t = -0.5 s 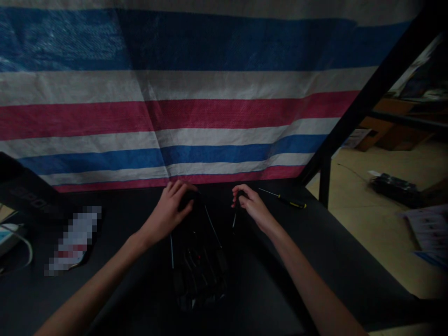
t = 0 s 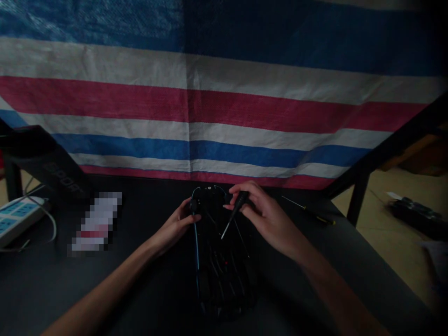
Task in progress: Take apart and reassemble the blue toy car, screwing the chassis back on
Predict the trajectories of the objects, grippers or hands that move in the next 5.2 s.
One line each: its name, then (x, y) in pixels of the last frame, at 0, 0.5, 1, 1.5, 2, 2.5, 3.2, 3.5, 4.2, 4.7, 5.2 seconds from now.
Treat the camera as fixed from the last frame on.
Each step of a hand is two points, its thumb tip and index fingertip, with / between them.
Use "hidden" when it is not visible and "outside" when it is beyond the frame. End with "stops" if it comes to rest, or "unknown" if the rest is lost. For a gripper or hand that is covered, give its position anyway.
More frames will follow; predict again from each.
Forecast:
black-handled screwdriver: (234, 213) (202, 219) (195, 227) (200, 222) (200, 220) (204, 218) stops
right hand: (239, 204)/(231, 193) (212, 218)/(189, 210) (197, 219)/(183, 215) (196, 213)/(194, 213) (193, 217)/(195, 217) (197, 223)/(196, 221) (197, 220)/(195, 219) (196, 221)/(189, 212) (199, 221)/(196, 219) stops

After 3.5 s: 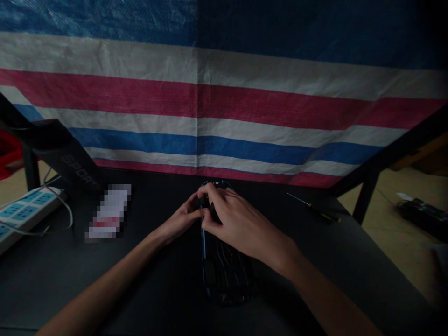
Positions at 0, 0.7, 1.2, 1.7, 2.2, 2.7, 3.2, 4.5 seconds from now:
right hand: (205, 213)/(198, 204) (208, 213)/(204, 211) (203, 212)/(200, 212) (205, 213)/(202, 213) (205, 210)/(205, 210) (207, 215)/(204, 214) (206, 214)/(202, 211) (203, 216)/(201, 217)

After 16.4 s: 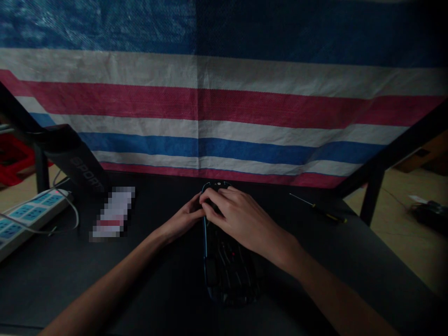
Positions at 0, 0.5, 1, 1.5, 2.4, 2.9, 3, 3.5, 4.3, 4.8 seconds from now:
black-handled screwdriver: (213, 207) (211, 210) (207, 208) (203, 213) (207, 212) (208, 207) (210, 206) (214, 198) (265, 225) (267, 227)
left hand: (210, 213)/(212, 196) (210, 213)/(212, 198) (210, 215)/(206, 209) (211, 212)/(212, 195) stops
right hand: (206, 208)/(203, 207) (204, 211)/(205, 213) (201, 217)/(190, 210) (205, 201)/(192, 203) (203, 198)/(205, 199) (201, 210)/(203, 205) (201, 206)/(205, 203) (217, 202)/(205, 195) (256, 211)/(258, 208) (263, 206)/(260, 207)

